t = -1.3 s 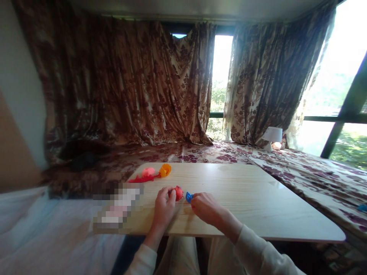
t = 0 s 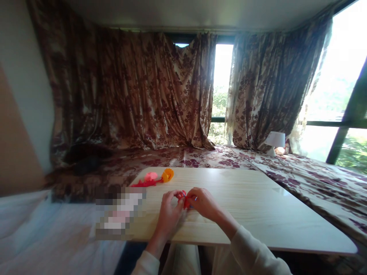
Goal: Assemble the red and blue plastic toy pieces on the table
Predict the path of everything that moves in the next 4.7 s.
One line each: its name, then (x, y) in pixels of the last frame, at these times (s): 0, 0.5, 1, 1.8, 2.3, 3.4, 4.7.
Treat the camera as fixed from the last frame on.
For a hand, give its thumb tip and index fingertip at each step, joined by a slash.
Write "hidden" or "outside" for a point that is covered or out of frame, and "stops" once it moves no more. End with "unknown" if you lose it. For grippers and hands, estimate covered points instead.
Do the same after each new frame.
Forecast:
right hand: (189, 198)/(185, 203) (190, 196)/(185, 195) (190, 199)/(187, 201) (187, 196)/(184, 201) (188, 197)/(186, 201) (199, 190)/(196, 194) (197, 197)/(193, 201)

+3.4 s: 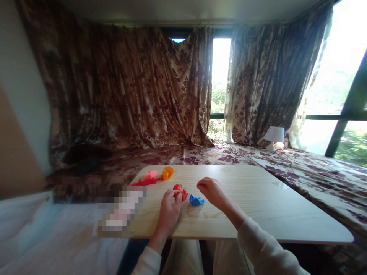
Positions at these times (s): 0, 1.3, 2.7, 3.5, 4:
red plastic toy piece: (181, 193) (182, 194) (181, 194) (169, 183) (169, 183)
blue plastic toy piece: (197, 201) (197, 201) (197, 201) (194, 195) (191, 197)
left hand: (180, 194)/(182, 195) (185, 198)/(185, 193) (181, 194)/(181, 190) (195, 182)/(200, 192) (194, 187)/(195, 191)
right hand: (199, 187)/(196, 191) (197, 194)/(193, 198) (198, 191)/(196, 197) (198, 191)/(194, 192) (196, 199)/(194, 198)

